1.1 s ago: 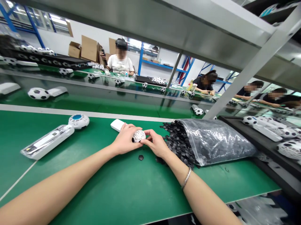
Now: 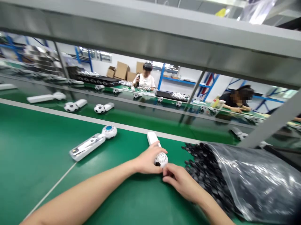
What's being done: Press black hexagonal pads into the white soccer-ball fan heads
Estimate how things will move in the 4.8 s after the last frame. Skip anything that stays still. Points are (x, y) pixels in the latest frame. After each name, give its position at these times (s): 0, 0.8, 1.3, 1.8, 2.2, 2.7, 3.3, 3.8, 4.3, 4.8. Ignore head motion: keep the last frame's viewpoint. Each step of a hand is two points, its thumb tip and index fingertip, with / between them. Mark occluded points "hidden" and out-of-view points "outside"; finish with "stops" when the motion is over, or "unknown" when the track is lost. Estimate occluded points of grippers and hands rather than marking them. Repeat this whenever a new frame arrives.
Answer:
white soccer-ball handheld fan: (157, 152) (160, 152) (162, 152) (161, 151) (166, 154) (166, 154) (168, 156) (169, 156) (170, 154) (173, 119)
black hexagonal pad: hidden hidden hidden hidden hidden (176, 155) (161, 164) hidden hidden hidden
left hand: (161, 170)/(167, 153) (162, 172)/(168, 160) (162, 167)/(169, 161) (166, 170)/(162, 151) (160, 168)/(167, 154) (161, 166)/(165, 153) (160, 167)/(167, 155) (159, 164)/(165, 154) (162, 162)/(166, 155) (173, 129)/(169, 117)
right hand: (165, 176)/(165, 177) (167, 167)/(162, 167) (163, 165)/(167, 166) (185, 159)/(185, 158) (192, 159)/(187, 157) (180, 157)/(175, 152) (166, 164)/(163, 164) (161, 165)/(161, 162) (162, 160)/(165, 159) (165, 165)/(164, 167)

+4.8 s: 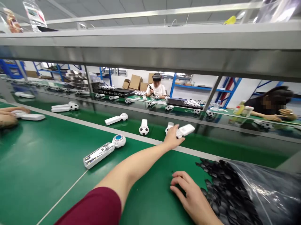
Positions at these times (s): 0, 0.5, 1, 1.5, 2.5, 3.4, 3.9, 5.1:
white soccer-ball handheld fan: (183, 131) (203, 136) stops
white soccer-ball handheld fan: (117, 119) (127, 118) (139, 134) (163, 169) (167, 183) (170, 183) hidden (166, 169)
left hand: (184, 143)/(179, 128) (136, 118)/(127, 114) unknown
right hand: (173, 186)/(172, 188) (203, 178)/(205, 172) (209, 181)/(202, 180) (196, 183)/(189, 180) (179, 188)/(174, 186) (178, 184)/(177, 169) (201, 176)/(201, 175) (187, 180)/(186, 179)

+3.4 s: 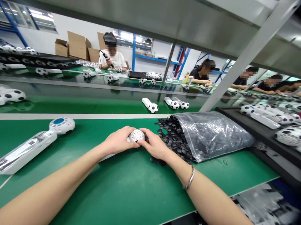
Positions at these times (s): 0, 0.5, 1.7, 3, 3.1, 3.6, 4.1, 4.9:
white soccer-ball handheld fan: (127, 141) hidden (125, 132) (124, 133) (125, 132) (131, 131) stops
black hexagonal pad: hidden hidden hidden hidden hidden hidden (146, 136) (140, 142)
right hand: (140, 141)/(138, 131) (159, 130)/(159, 129) (147, 135)/(146, 135) (150, 134)/(153, 132) (156, 134)/(159, 133) (159, 133)/(155, 132) (148, 137)/(145, 135) (140, 142)/(143, 137)

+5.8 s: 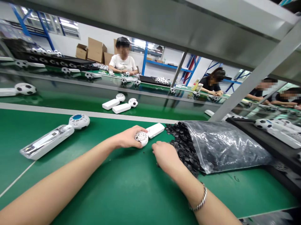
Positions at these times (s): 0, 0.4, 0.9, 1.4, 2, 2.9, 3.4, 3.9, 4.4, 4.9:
white soccer-ball handheld fan: (149, 134) (152, 135) (151, 136) (155, 134) (122, 95) (134, 103) stops
white soccer-ball handheld fan: (114, 102) (114, 102) (114, 102) (114, 102) (114, 102) (146, 109) (122, 133) (115, 134) (117, 136) (121, 138)
black hexagonal pad: hidden (155, 139) (145, 143) hidden hidden hidden hidden hidden hidden hidden
black hexagonal pad: hidden hidden hidden hidden hidden (150, 139) (143, 134) hidden hidden hidden
left hand: (143, 146)/(148, 133) (145, 146)/(149, 133) (145, 146)/(151, 135) (146, 146)/(152, 134) (118, 104)/(115, 95) (134, 122)/(133, 112) (135, 141)/(135, 122) (139, 142)/(140, 125) (139, 142)/(141, 127) (131, 141)/(141, 131)
right hand: (155, 150)/(154, 151) (158, 141)/(153, 140) (148, 143)/(146, 142) (147, 143)/(151, 141) (173, 140)/(170, 140) (160, 137)/(156, 137) (146, 136)/(143, 135) (140, 139)/(140, 135) (140, 141)/(143, 128) (149, 140)/(150, 138)

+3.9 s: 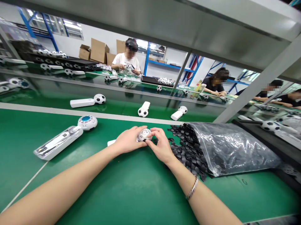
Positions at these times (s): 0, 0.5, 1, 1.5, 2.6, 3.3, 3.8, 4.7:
white soccer-ball handheld fan: (134, 138) (135, 140) (138, 141) (139, 137) (138, 137) (136, 146) (139, 138) (145, 141)
left hand: (147, 143)/(147, 127) (147, 143)/(148, 128) (138, 142)/(148, 132) (137, 143)/(148, 132) (148, 146)/(148, 133) (148, 150)/(148, 133) (147, 151)/(148, 135) (145, 154)/(150, 137)
right hand: (148, 140)/(148, 137) (147, 142)/(150, 129) (156, 141)/(156, 139) (156, 138)/(153, 138) (147, 143)/(151, 136) (164, 132)/(165, 133) (169, 140)/(171, 138) (161, 140)/(159, 140)

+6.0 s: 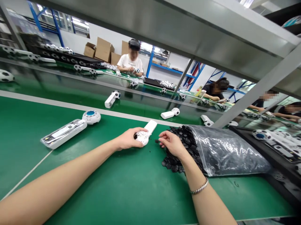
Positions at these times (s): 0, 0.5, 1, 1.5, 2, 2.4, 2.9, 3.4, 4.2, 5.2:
white soccer-ball handheld fan: (146, 134) (146, 135) (146, 135) (146, 136) (147, 134) (148, 134) (148, 137) stops
black hexagonal pad: hidden hidden hidden hidden hidden (156, 136) (145, 144) hidden hidden (145, 144)
right hand: (159, 140)/(158, 138) (154, 139)/(154, 139) (149, 144)/(151, 143) (156, 137)/(156, 134) (160, 141)/(156, 141) (158, 138)/(158, 136) (149, 144)/(144, 143) (147, 144)/(147, 145) (146, 141)/(148, 142) (148, 143)/(146, 142)

